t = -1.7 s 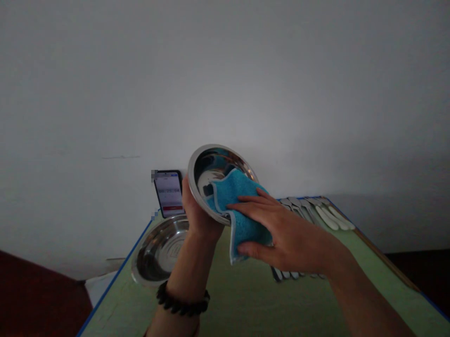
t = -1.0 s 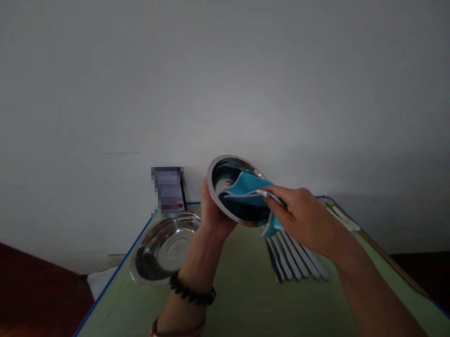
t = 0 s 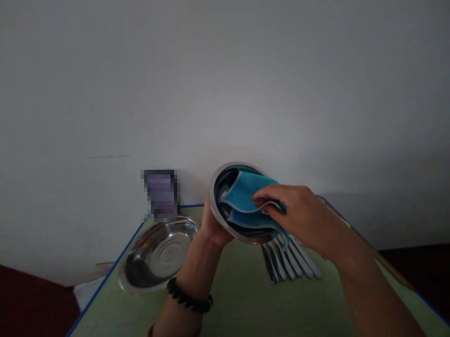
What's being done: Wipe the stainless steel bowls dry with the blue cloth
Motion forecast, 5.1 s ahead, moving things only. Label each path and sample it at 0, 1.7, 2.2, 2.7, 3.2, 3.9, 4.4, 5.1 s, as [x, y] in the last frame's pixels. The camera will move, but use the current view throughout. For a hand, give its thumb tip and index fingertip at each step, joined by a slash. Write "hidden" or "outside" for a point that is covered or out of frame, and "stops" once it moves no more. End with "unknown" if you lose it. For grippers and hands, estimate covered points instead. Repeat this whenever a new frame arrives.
small stainless steel bowl: [244, 202] [255, 217] [244, 196] [244, 207] [249, 226] [245, 211] [245, 211] [245, 205]
blue cloth: [255, 200] [261, 188] [258, 190] [258, 190] [257, 188] [260, 189] [257, 185] [262, 188]
left hand: [232, 185]/[252, 180] [235, 176]/[255, 186] [226, 187]/[226, 163] unknown
right hand: [264, 207]/[250, 203] [262, 185]/[267, 175] [253, 189]/[251, 198] [262, 188]/[268, 194] [260, 185]/[266, 192] [265, 190]/[265, 189] [263, 183]/[267, 190] [268, 189]/[271, 194]

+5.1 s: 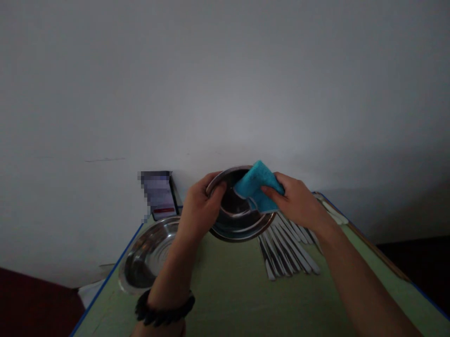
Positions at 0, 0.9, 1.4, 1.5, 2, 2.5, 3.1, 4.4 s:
small stainless steel bowl: [241, 204] [242, 204] [239, 179] [242, 185] [243, 189] [242, 203] [242, 228] [241, 244]
blue cloth: [259, 186] [262, 186] [264, 187] [269, 184] [269, 175] [264, 189] [253, 200] [260, 217]
left hand: [227, 183]/[232, 176] [235, 182]/[241, 171] [219, 174]/[217, 162] [224, 178]/[224, 168] [226, 177]/[231, 161] [229, 186]/[231, 180] [239, 198]/[246, 193] [249, 201]/[248, 195]
right hand: [264, 188]/[267, 192] [259, 183]/[262, 189] [261, 182]/[257, 186] [267, 182]/[263, 185] [266, 175]/[262, 176] [263, 189]/[261, 193] [249, 204]/[251, 202] [246, 207]/[251, 206]

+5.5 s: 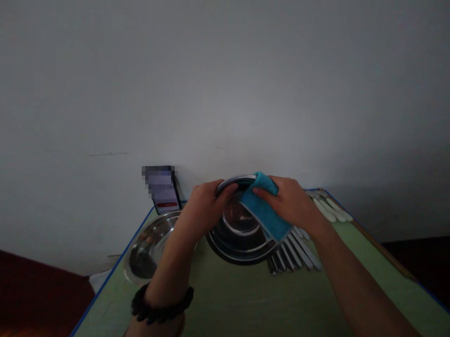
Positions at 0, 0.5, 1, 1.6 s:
small stainless steel bowl: [244, 220] [236, 186] [242, 223] [233, 177]
blue cloth: [266, 205] [261, 190] [256, 203] [256, 192]
left hand: [237, 186]/[235, 195] [219, 172]/[221, 176] [242, 192]/[240, 196] [212, 166]/[216, 164]
right hand: [256, 188]/[260, 193] [263, 175]/[262, 178] [248, 193]/[249, 194] [259, 177]/[257, 181]

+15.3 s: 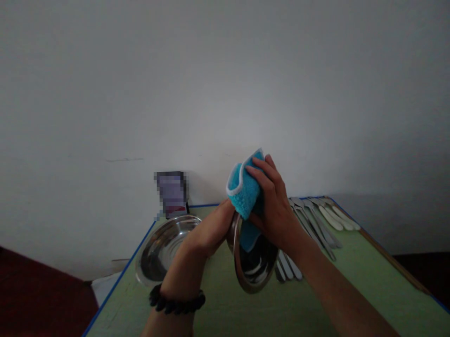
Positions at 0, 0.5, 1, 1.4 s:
small stainless steel bowl: [252, 248] [255, 232] [252, 203] [263, 222]
blue cloth: [246, 194] [270, 185] [263, 195] [269, 192]
right hand: [246, 203]/[248, 169] [265, 183]/[274, 172] [265, 180]/[264, 181] [270, 185]/[271, 179]

